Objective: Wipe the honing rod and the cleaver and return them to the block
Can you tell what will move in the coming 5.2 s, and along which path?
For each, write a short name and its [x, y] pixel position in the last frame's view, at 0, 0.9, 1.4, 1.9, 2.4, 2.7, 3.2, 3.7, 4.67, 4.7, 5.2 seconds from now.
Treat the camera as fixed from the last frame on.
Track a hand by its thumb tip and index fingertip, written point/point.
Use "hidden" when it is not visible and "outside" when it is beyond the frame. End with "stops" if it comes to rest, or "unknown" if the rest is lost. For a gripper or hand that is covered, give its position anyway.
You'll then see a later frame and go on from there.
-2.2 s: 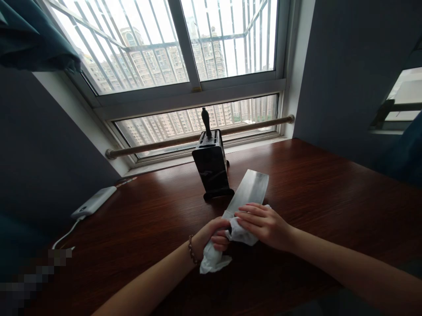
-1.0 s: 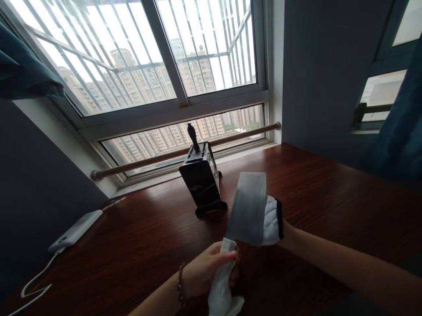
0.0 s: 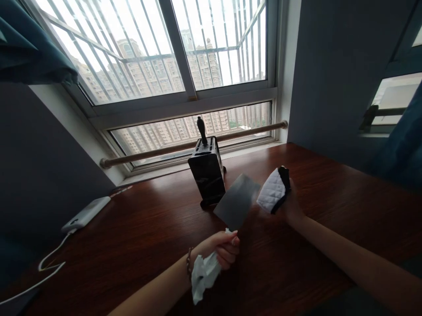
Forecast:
steel cleaver: [236, 205] [242, 216] [244, 206] [242, 207] [239, 216] [243, 206] [244, 215] [246, 206] [244, 224] [247, 208] [244, 224]
white cloth with dark trim: [274, 190] [257, 191] [237, 224] [240, 217] [243, 210] [238, 222] [267, 186] [235, 225] [239, 212] [237, 217] [251, 194]
crumpled white wet wipe: [205, 274] [206, 281] [206, 277] [207, 279] [206, 279] [206, 279] [207, 282] [207, 282] [207, 289] stops
left hand: [236, 236]/[235, 246] [240, 248]/[230, 252] [241, 248]/[230, 251] [241, 248]/[229, 251] [241, 248]/[228, 251] [241, 248]/[229, 251] [242, 251]/[229, 253] [243, 253]/[229, 253] [247, 262]/[232, 259] stops
right hand: [279, 180]/[277, 179] [261, 194]/[257, 190] [246, 226]/[243, 227] [248, 220]/[245, 222] [250, 215]/[246, 215] [247, 225]/[241, 223] [271, 184]/[272, 186] [242, 231]/[235, 228] [250, 219]/[239, 214] [248, 225]/[237, 220] [259, 199]/[251, 194]

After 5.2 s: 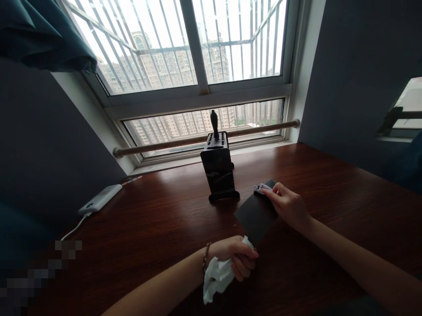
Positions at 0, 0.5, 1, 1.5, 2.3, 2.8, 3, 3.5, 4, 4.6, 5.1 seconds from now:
steel cleaver: [255, 218] [255, 215] [255, 215] [260, 203] [259, 213] [252, 213] [252, 213] [255, 202] [253, 212] [252, 217] [254, 216]
white cloth with dark trim: [262, 190] [265, 188] [266, 187] [247, 220] [273, 183] [274, 187] [271, 190] [249, 220] [269, 190] [254, 204] [251, 207]
left hand: [258, 257]/[242, 251] [257, 256]/[242, 251] [257, 255]/[244, 250] [258, 257]/[244, 251] [257, 256]/[245, 250] [254, 255]/[239, 251] [253, 253]/[238, 249] [253, 247]/[239, 247] [256, 252]/[239, 248] [255, 256]/[240, 251] [255, 253]/[239, 249]
right hand: [270, 195]/[262, 189] [275, 194]/[267, 188] [270, 196]/[263, 191] [253, 231]/[246, 225] [278, 183]/[274, 182] [278, 189]/[278, 187] [275, 194]/[277, 194] [256, 227]/[254, 230] [272, 192]/[272, 190] [263, 209]/[258, 205] [259, 213]/[254, 210]

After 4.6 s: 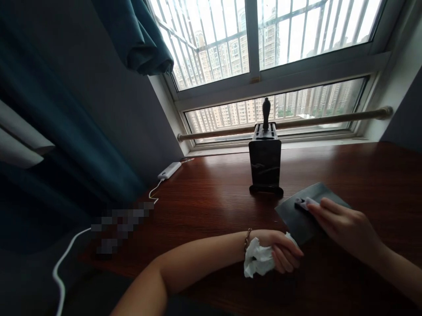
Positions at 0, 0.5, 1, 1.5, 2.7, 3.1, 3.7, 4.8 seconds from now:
steel cleaver: [303, 218] [305, 218] [312, 205] [310, 204] [303, 201] [308, 206] [291, 190] [301, 178]
white cloth with dark trim: [305, 205] [301, 207] [293, 218] [288, 220] [357, 207] [357, 205] [357, 201] hidden
crumpled white wet wipe: [258, 259] [259, 257] [260, 257] [262, 260] [263, 262] [252, 239] hidden [255, 202]
left hand: [303, 259]/[285, 247] [304, 256]/[284, 244] [306, 257]/[288, 247] [306, 254]/[289, 246] [309, 251]/[289, 244] [266, 213]/[267, 210] [250, 191]/[252, 193] [262, 215]/[256, 213]
right hand: [318, 214]/[310, 207] [312, 216]/[304, 212] [301, 229]/[292, 223] [296, 232]/[287, 225] [350, 186]/[348, 187] unknown

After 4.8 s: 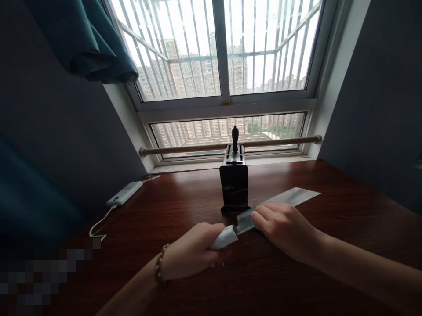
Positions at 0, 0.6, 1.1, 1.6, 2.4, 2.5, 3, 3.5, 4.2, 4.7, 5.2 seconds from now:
steel cleaver: [264, 209] [264, 224] [270, 211] [279, 208] [274, 223] [276, 224] [284, 213] [280, 216] [280, 215] [275, 223] [280, 215]
crumpled white wet wipe: [225, 238] [223, 290] hidden hidden [235, 247] [230, 247] [218, 298] [221, 284] [213, 266] [208, 259] [203, 253]
left hand: [231, 253]/[225, 251] [239, 253]/[229, 286] unknown
right hand: [260, 217]/[262, 228] [269, 245]/[262, 241] [273, 230]/[269, 230] [275, 222]/[273, 222] [271, 239]/[270, 239] [274, 241]/[271, 241] [287, 222]/[278, 222] [283, 223]/[276, 225] [282, 226]/[276, 226] [278, 240]/[273, 239] [282, 219]/[277, 223]

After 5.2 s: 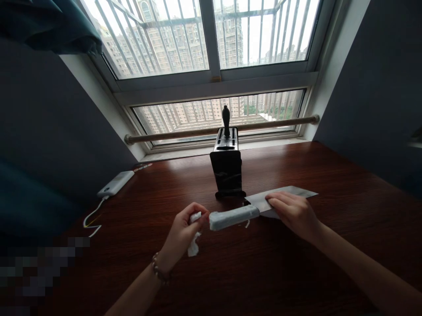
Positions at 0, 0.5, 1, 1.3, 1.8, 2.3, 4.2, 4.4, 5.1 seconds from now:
steel cleaver: [272, 201] [260, 197] [267, 199] [266, 202] [270, 200] [268, 208] [278, 202] stops
white cloth with dark trim: hidden [266, 211] [267, 212] [267, 214] [268, 212] [273, 218] [251, 205] stops
crumpled white wet wipe: [194, 241] [230, 250] [222, 255] [215, 242] [228, 280] [214, 260] hidden hidden hidden
left hand: [210, 218]/[210, 218] [240, 217]/[246, 221] [228, 215]/[226, 232] [222, 213]/[222, 218] [241, 245]/[237, 256] [225, 220]/[225, 221] unknown
right hand: [274, 204]/[269, 208] [268, 196]/[273, 202] [273, 199]/[279, 207] [271, 203]/[277, 209] [272, 199]/[278, 205] [271, 208]/[276, 213] [283, 211]/[273, 207] [282, 211]/[274, 208] [282, 214]/[273, 211]

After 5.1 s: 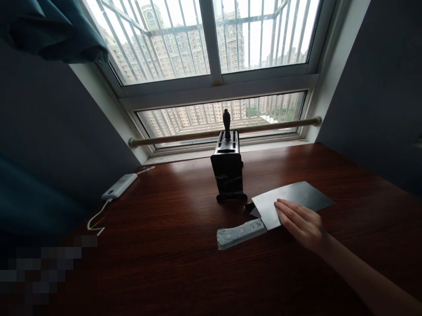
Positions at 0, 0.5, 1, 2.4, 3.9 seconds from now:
steel cleaver: [281, 206] [287, 208] [284, 211] [275, 207] [267, 218]
white cloth with dark trim: [251, 210] [253, 209] [251, 204] [299, 217] [278, 184]
right hand: [283, 218]/[274, 215] [288, 225]/[280, 222] [288, 228]/[282, 225] [294, 204]/[293, 201] [291, 193]/[279, 184]

